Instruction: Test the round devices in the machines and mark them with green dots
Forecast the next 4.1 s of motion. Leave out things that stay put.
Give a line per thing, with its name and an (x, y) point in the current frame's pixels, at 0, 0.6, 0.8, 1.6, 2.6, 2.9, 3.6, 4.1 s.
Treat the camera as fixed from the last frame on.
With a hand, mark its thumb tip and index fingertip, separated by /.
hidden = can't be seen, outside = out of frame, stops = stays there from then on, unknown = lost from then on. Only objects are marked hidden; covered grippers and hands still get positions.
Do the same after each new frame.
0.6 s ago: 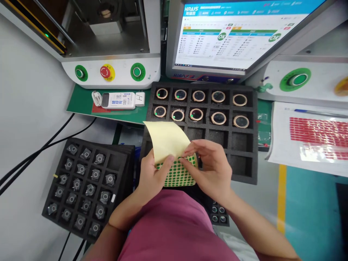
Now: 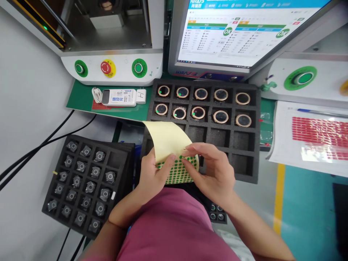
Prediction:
yellow sheet of green dot stickers: (172, 153) (171, 149) (171, 149) (171, 148) (164, 145) (164, 145) (160, 147) (159, 150)
small green dot sticker: (181, 157) (181, 157) (181, 157) (181, 157) (203, 95) (203, 97) hidden hidden
left hand: (174, 154)/(174, 148) (175, 156)/(175, 147) (175, 157)/(175, 147) (175, 155)/(174, 146) (163, 149)/(163, 143) (163, 148)/(163, 143) (159, 149)/(157, 145) (157, 149)/(156, 145)
right hand: (185, 160)/(192, 148) (185, 159)/(190, 147) (185, 159)/(190, 148) (187, 159)/(190, 150) (204, 95)/(208, 73) (202, 96)/(208, 72) (200, 98)/(188, 74) (202, 99)/(189, 76)

